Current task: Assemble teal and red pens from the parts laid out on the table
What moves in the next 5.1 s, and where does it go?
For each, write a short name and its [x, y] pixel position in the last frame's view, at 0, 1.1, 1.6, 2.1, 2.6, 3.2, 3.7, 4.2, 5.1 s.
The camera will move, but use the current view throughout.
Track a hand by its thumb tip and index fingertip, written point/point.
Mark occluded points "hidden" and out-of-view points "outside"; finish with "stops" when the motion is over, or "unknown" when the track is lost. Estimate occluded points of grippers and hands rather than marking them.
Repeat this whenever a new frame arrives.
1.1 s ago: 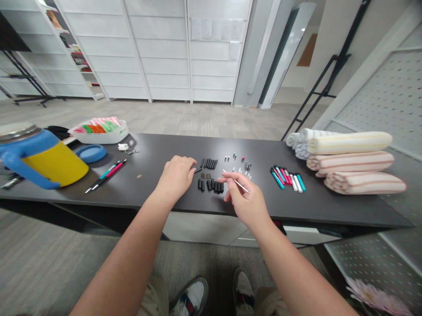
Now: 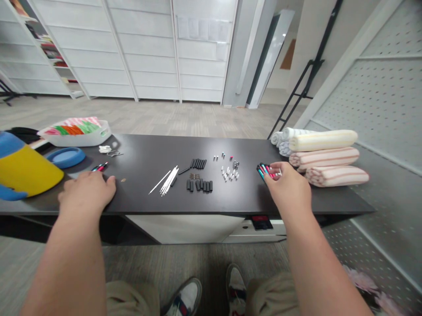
white ink refill: hidden [216, 195] [232, 192] [216, 194] [221, 183] [227, 172] [216, 185] stops
teal pen barrel: [262, 175] [204, 195] [204, 189] [205, 191] [203, 188] [200, 183] stops
left hand: [116, 176]/[99, 179] [199, 192]/[206, 190] [199, 191]/[199, 195] [200, 193]/[200, 198] [200, 190]/[200, 194] [199, 186]/[199, 190] stops
right hand: [269, 175]/[271, 168] [211, 200]/[210, 193] [235, 184]/[216, 191] [214, 188]/[203, 181] [210, 189]/[211, 189] [251, 169]/[249, 173] [219, 196]/[216, 197] [234, 180]/[235, 176] [232, 177]/[233, 179]

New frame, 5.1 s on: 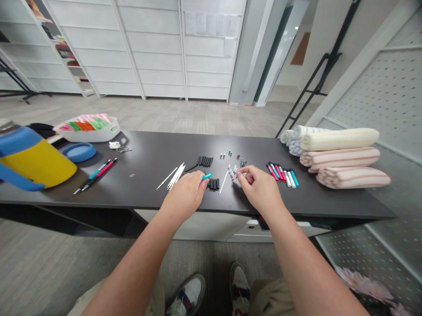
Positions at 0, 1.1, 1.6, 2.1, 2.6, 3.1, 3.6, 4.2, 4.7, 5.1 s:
white ink refill: [224, 182] [224, 182] [224, 182] [224, 182] [224, 182] [224, 182] [224, 182] [212, 185] [209, 199] [204, 214]
teal pen barrel: [206, 176] [176, 166] [211, 179] [216, 184] [216, 185] [213, 183] [184, 165] [185, 171] stops
small white click-mechanism piece: [238, 173] [232, 179] [228, 183] [224, 184] [223, 183] hidden hidden hidden hidden hidden
left hand: [207, 181]/[204, 186] [177, 160]/[186, 165] [212, 183]/[213, 184] [218, 188]/[213, 188] [217, 189]/[215, 186] [214, 186]/[213, 187] [185, 163]/[196, 167] stops
right hand: [239, 175]/[240, 177] [234, 181]/[235, 182] [229, 184]/[227, 185] [226, 187]/[224, 186] [226, 184]/[224, 185] [224, 187]/[215, 181] [244, 165]/[241, 164] [228, 181]/[224, 183] unknown

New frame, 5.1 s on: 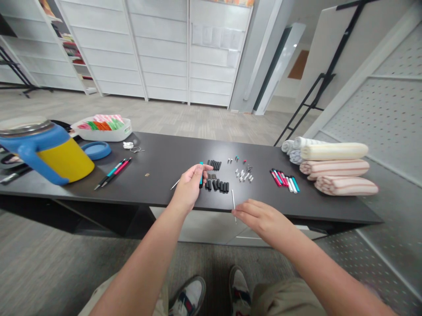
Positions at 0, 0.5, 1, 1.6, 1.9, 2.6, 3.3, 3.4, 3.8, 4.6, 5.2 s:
white ink refill: [234, 206] [252, 168] [272, 171] [262, 177] [253, 178] [234, 167] [222, 167] [221, 166] [217, 164] [197, 161] [201, 164]
teal pen barrel: [201, 175] [214, 177] [217, 179] [220, 181] [220, 183] [217, 177] [217, 177] [216, 176] [212, 184] [200, 175] [204, 176]
small metallic push button: [237, 159] [237, 159] [237, 159] [237, 159] [237, 159] [237, 159] [236, 160] [236, 159] [237, 158] [216, 187] [213, 182]
left hand: [203, 165]/[212, 170] [218, 180]/[225, 177] [221, 182]/[227, 180] [223, 184]/[230, 181] [224, 186]/[230, 184] [220, 179]/[223, 176] [218, 179]/[222, 177] [218, 178]/[222, 177] [214, 173]/[217, 173] [188, 160]/[193, 165] [189, 160]/[193, 163]
right hand: [242, 217]/[231, 217] [241, 173]/[239, 170] [238, 179]/[237, 177] [234, 183]/[231, 183] [234, 183]/[230, 184] [250, 172]/[251, 168] [236, 160]/[240, 160] [237, 159]/[240, 160] [239, 159]/[239, 160] [218, 192]/[218, 190] [214, 187]/[214, 184]

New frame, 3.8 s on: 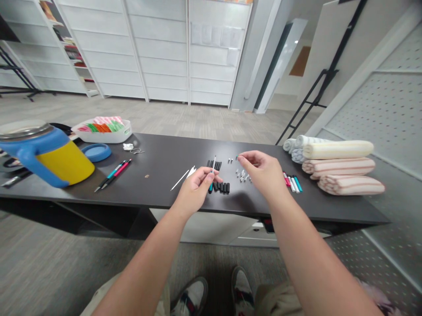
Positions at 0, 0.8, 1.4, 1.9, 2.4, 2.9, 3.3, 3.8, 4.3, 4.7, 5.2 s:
white ink refill: [214, 166] [185, 162] [190, 164] [191, 165] [190, 164] [190, 165] [190, 165] [190, 165] [190, 165] [185, 167] [185, 164]
teal pen barrel: [211, 185] [199, 176] [203, 176] stops
small metallic push button: [237, 158] [216, 188] [212, 183] stops
left hand: [213, 174]/[217, 174] [186, 161]/[191, 166] [188, 161]/[192, 164] [189, 162]/[193, 166] [189, 161]/[193, 167] [189, 161]/[193, 167] [189, 161]/[193, 167] [189, 161]/[193, 167] [188, 161]/[192, 167] [181, 160]/[192, 165] [185, 161]/[188, 174]
right hand: [238, 159]/[239, 160] [218, 193]/[217, 191] [214, 188]/[213, 185] [213, 187]/[213, 189] [214, 189]/[213, 187] [214, 189]/[214, 188] [215, 189]/[214, 189] [215, 189]/[214, 190] [215, 189]/[214, 190] [216, 189]/[214, 190] [215, 188]/[214, 187]

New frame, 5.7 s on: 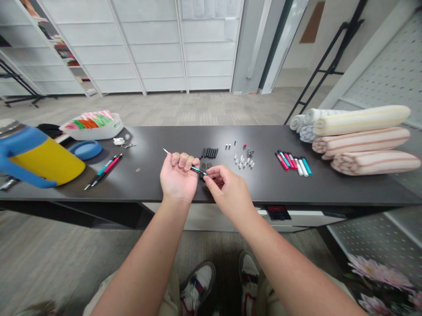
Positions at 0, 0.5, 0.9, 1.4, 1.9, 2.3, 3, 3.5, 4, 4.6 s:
right hand: [207, 179]/[206, 175] [207, 178]/[206, 179] stops

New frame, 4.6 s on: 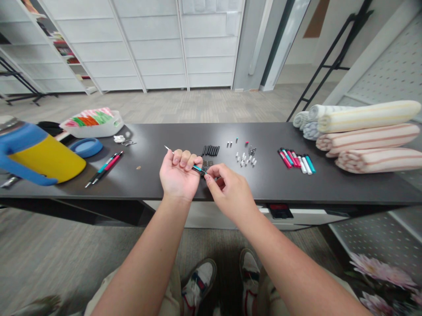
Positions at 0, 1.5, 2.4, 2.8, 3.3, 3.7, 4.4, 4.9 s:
white ink refill: [171, 153] [172, 153] [171, 152] [171, 152] [171, 152] [171, 152] [166, 144] [167, 145]
left hand: [172, 148]/[175, 165] [172, 149]/[175, 165] [172, 149]/[176, 166] [172, 149]/[175, 165] [172, 149]/[176, 165] [172, 148]/[175, 165] [160, 138]/[173, 155] [164, 140]/[173, 157]

